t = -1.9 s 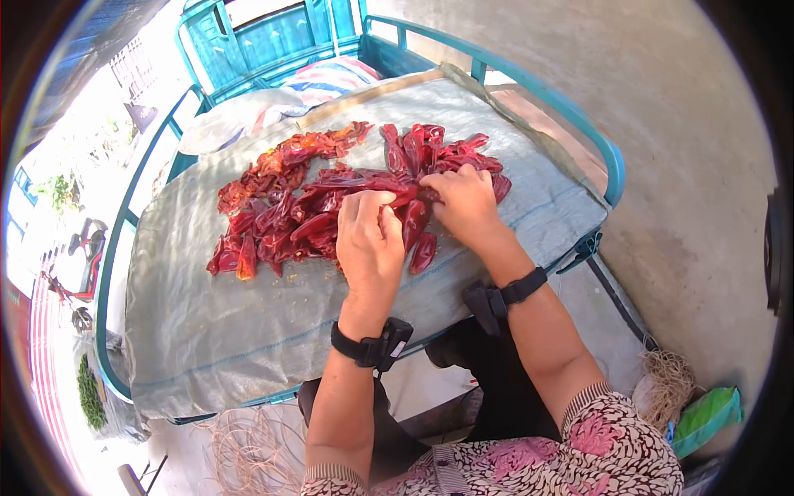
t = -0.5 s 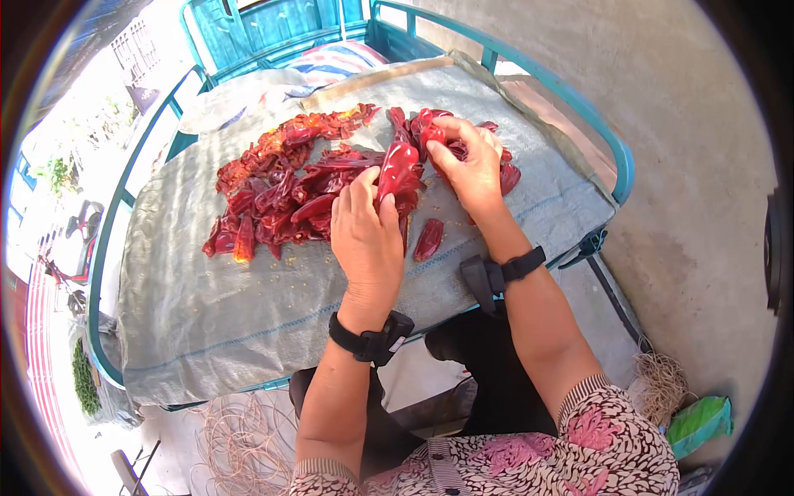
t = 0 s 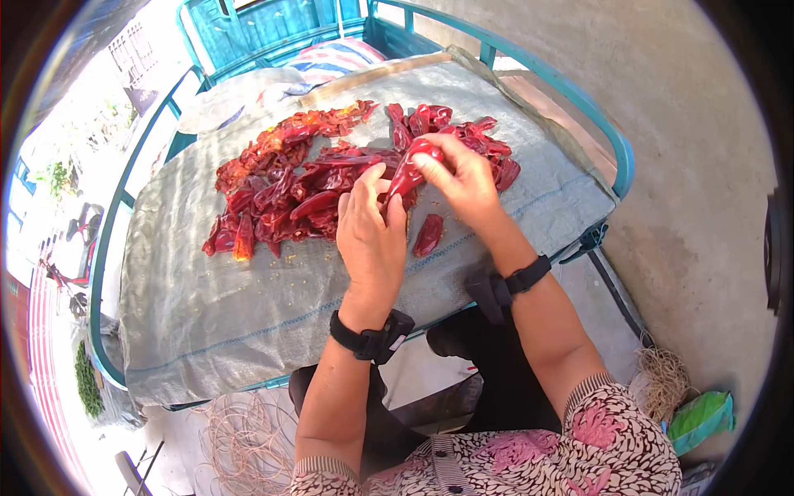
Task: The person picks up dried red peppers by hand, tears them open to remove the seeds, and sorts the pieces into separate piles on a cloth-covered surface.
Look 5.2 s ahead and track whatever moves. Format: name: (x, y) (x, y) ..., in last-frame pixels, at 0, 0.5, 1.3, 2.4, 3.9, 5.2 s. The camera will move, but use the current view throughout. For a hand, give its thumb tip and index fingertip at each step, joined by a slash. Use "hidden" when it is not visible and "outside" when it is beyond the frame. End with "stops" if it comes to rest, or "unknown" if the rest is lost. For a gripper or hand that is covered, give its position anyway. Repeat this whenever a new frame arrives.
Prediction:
large dried red pepper: (412, 167) (436, 154) hidden hidden hidden hidden
short dark red pepper: (428, 234) (433, 224) (393, 235) hidden hidden hidden
long dried red pepper: hidden hidden hidden hidden (387, 201) (366, 191)
broad glossy red pepper: hidden hidden hidden hidden (361, 209) (303, 205)
left hand: (396, 200)/(382, 170) (427, 243)/(425, 235) (394, 255)/(374, 248) (371, 216)/(357, 193) (368, 223)/(353, 196) (340, 185)/(335, 169)
right hand: (416, 159)/(417, 140) (448, 144)/(447, 133) (426, 150)/(427, 132) (412, 178)/(404, 157) (390, 213)/(385, 184) (370, 217)/(357, 200)

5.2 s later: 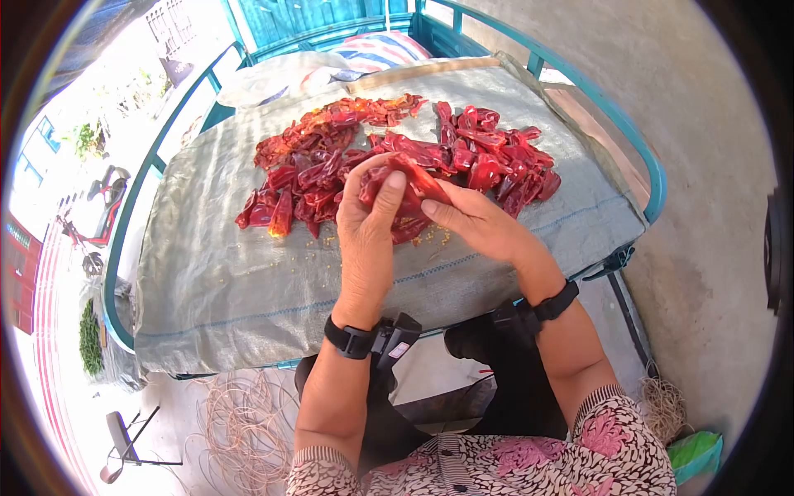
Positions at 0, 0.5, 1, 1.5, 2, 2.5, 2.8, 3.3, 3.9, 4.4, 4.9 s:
long dried red pepper: (422, 182) (467, 144) hidden hidden hidden hidden hidden hidden hidden hidden hidden
broad glossy red pepper: (376, 186) (387, 179) (431, 184) (470, 142) (467, 143) (467, 143) hidden hidden hidden hidden hidden
dark dried red pepper: hidden hidden hidden (436, 198) (428, 187) (424, 199) (443, 165) (442, 162) hidden hidden hidden
slender dried red pepper: hidden hidden hidden hidden hidden hidden (406, 220) (413, 203) (427, 178) (433, 168) hidden
left hand: (400, 173)/(393, 156) (404, 177)/(372, 150) (444, 201)/(422, 162) (450, 238)/(449, 213) (432, 215)/(436, 201) (401, 193)/(399, 182) (388, 186)/(383, 178) (420, 198)/(414, 188) (405, 187)/(404, 176) (391, 184)/(394, 178) (363, 180)/(377, 172)
right hand: (423, 209)/(409, 191) (473, 162)/(474, 144) (442, 174)/(442, 153) (497, 145)/(500, 127) (470, 163)/(462, 151) (433, 210)/(422, 183) (453, 169)/(460, 145) (475, 152)/(476, 132) (441, 190)/(428, 159) (460, 155)/(452, 135) (428, 160)/(422, 122)

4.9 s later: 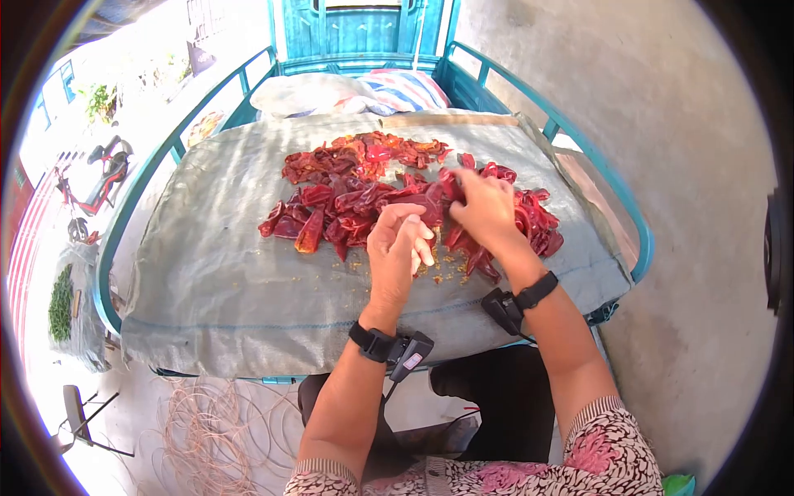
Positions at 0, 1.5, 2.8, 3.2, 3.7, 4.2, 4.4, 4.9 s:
long dark red pepper: hidden hidden hidden (447, 223) (489, 201) stops
wrinkled dried red pepper: hidden hidden hidden hidden (437, 256) (530, 266) (557, 381) hidden
dried red pepper: hidden hidden hidden hidden (418, 214) (431, 230) (534, 398) (513, 471)
left hand: (411, 216)/(422, 211) (427, 238)/(430, 227) (426, 218)/(386, 183) (449, 236)/(439, 212) (423, 221)/(419, 202) (433, 231)/(434, 212) (536, 368)/(547, 356) (505, 488)/(497, 485)
right hand: (457, 207)/(458, 172) (478, 158)/(484, 164) (449, 180)/(439, 162) (466, 211)/(461, 197) (447, 272)/(438, 259) (507, 291)/(507, 270) (541, 416)/(528, 391) outside/(551, 487)

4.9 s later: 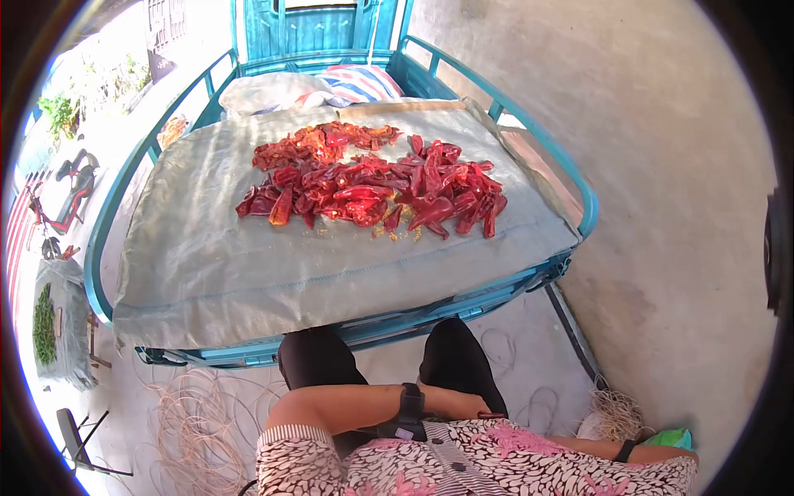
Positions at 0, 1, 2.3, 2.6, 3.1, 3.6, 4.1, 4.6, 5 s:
dried red pepper: (491, 415) (499, 417) (409, 190) (444, 164) hidden hidden hidden hidden hidden
dried red pepper: hidden hidden hidden (374, 192) (416, 173) (461, 158) hidden hidden hidden
dried red pepper: hidden hidden hidden hidden hidden hidden (408, 167) (448, 167) hidden
left hand: (487, 432)/(479, 432) (495, 434)/(491, 429) (385, 199)/(379, 183) (360, 204)/(360, 184) (387, 185)/(386, 176) (385, 190)/(387, 172) (396, 175)/(392, 168) (365, 209)/(356, 205) (374, 197)/(375, 190)
right hand: (536, 447)/(536, 438) (553, 467)/(553, 456) (424, 171)/(421, 153) (449, 165)/(452, 149) (440, 176)/(442, 162) (457, 162)/(479, 145) (415, 175)/(415, 156) (446, 165)/(452, 150) (408, 176)/(403, 171)

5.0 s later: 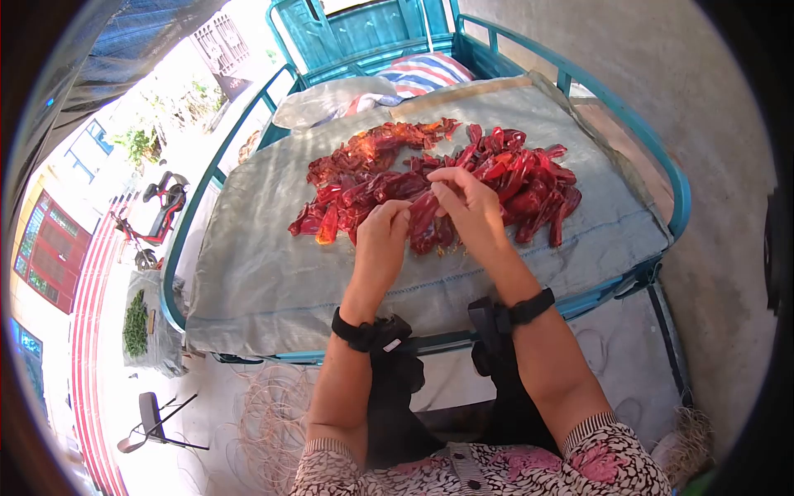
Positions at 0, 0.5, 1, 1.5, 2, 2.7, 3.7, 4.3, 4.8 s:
dried red pepper: (422, 208) (453, 185) hidden hidden hidden hidden hidden hidden hidden
flat dark red pepper: hidden (424, 230) (412, 210) (443, 189) (457, 182) hidden hidden hidden hidden
tapered dried red pepper: hidden hidden hidden (408, 202) (414, 203) (432, 205) hidden hidden hidden
left hand: (404, 213)/(409, 203) (422, 244)/(414, 224) (412, 233)/(401, 209) (393, 229)/(393, 200) (404, 222)/(398, 206) (415, 236)/(409, 224) (401, 233)/(402, 228) (381, 218)/(384, 214) (405, 228)/(388, 208)
right hand: (435, 186)/(434, 178) (460, 180)/(458, 171) (422, 191)/(423, 177) (458, 171)/(458, 162) (477, 170)/(478, 154) (445, 188)/(443, 176) (435, 148)/(424, 148) (401, 207)/(404, 196) (396, 219)/(394, 207)

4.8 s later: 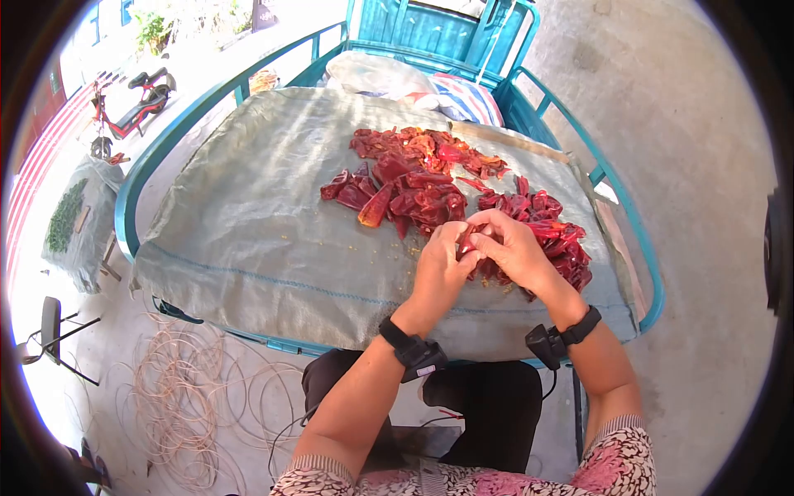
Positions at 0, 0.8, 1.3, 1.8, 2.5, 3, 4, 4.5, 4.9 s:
small red pepper piece: (469, 241) (453, 225) (477, 242) hidden hidden hidden hidden hidden hidden
torn red pepper piece: hidden hidden hidden hidden hidden hidden (470, 183) (471, 167) (442, 154)
left hand: (478, 250)/(467, 224) (444, 235)/(440, 217) (476, 253)/(472, 229) (469, 257)/(462, 243) (441, 242)/(440, 231) (445, 242)/(432, 222) (444, 246)/(439, 232) stops
right hand: (473, 238)/(471, 224) (466, 206)/(461, 191) (494, 236)/(492, 222) (464, 209)/(470, 193) (449, 212)/(461, 195) (492, 202)/(503, 196) (474, 194)/(474, 186) (481, 182)/(477, 168) (448, 170)/(439, 136)

